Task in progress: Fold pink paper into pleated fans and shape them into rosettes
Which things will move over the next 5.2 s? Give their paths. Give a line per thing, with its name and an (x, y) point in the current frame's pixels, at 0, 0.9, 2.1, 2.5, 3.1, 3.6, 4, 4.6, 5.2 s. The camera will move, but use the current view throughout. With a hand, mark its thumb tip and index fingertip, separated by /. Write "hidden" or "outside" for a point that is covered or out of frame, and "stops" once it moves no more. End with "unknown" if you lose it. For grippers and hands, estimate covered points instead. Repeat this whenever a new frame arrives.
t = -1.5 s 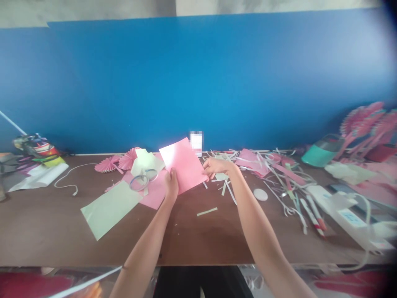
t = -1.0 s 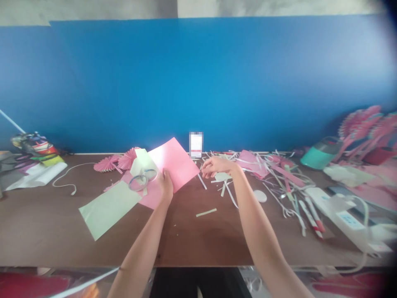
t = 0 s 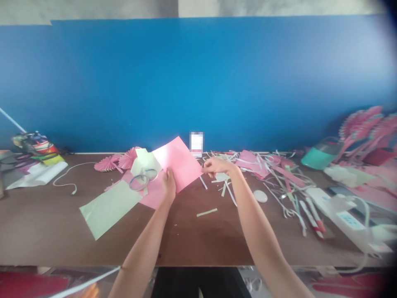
folded pink paper sheet: (177, 164) (208, 183) (206, 190) (206, 187) (205, 181) (214, 179) (209, 179) (217, 171) (220, 174)
left hand: (169, 168)/(173, 173) (191, 174)/(191, 165) (189, 174)/(191, 176) (185, 173)/(187, 176) (182, 171)/(184, 175) (187, 173)/(189, 174) (185, 172)/(186, 173) (185, 172)/(185, 173) (206, 169)/(207, 170)
right hand: (200, 173)/(209, 175) (205, 164)/(205, 169) (205, 173)/(205, 177) (212, 168)/(211, 172) (222, 154)/(221, 156) (224, 152)/(222, 156) (219, 152)/(220, 149) (227, 151)/(225, 151) (225, 142)/(217, 141)

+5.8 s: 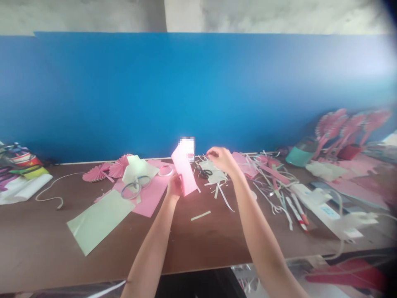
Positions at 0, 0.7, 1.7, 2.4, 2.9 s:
folded pink paper sheet: (184, 169) (183, 163) (177, 180) (183, 167) (178, 172)
black-handled scissors: (203, 172) (207, 171) (199, 161) (194, 159) (193, 159)
right hand: (211, 155)/(206, 155) (211, 171)/(207, 165) (199, 166)/(199, 160) (190, 164)/(191, 157) (189, 163)/(189, 157)

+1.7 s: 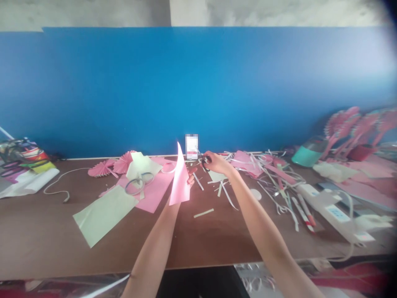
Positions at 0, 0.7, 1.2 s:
folded pink paper sheet: (180, 177) (187, 165) (182, 169)
right hand: (203, 164)/(203, 158) (194, 161)/(195, 154) (193, 161)/(193, 155)

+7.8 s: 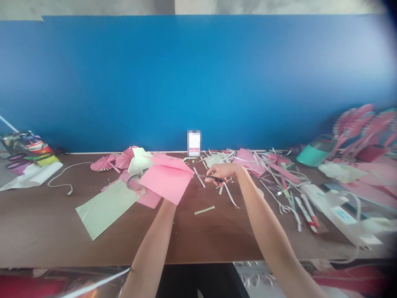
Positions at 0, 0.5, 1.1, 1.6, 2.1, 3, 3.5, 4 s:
folded pink paper sheet: hidden hidden (175, 161) (181, 152) (176, 155) (179, 157) (181, 159) (183, 161)
black-handled scissors: (213, 178) (214, 175) (216, 172) (214, 162) (211, 164) (209, 164) (211, 164) (212, 160)
right hand: (206, 182)/(210, 184) (206, 180)/(212, 181) (208, 174)/(212, 176) (210, 167)/(209, 162) (207, 171)/(206, 167) (207, 171)/(206, 168) (207, 167)/(208, 168) (208, 161)/(209, 163)

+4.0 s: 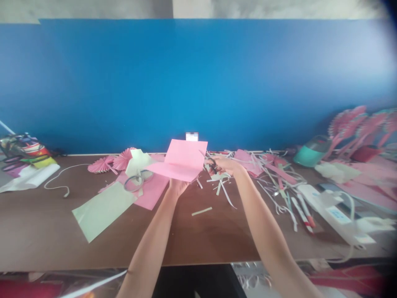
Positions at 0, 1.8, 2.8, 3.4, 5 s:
folded pink paper sheet: (181, 162) hidden (164, 159) (167, 156) hidden
black-handled scissors: (209, 161) (199, 167) (206, 162) (207, 159) (202, 173)
right hand: (205, 162)/(207, 164) (199, 176)/(197, 168) (198, 167)/(198, 163) (202, 156)/(202, 157) (201, 179)/(201, 175)

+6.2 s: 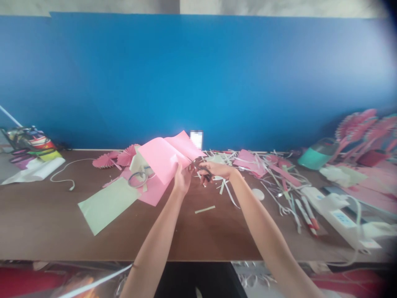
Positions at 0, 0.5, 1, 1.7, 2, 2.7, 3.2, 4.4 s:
left hand: (181, 160)/(189, 159) (180, 160)/(190, 159) (180, 161)/(188, 157) (179, 161)/(185, 157) (177, 162)/(184, 159) stops

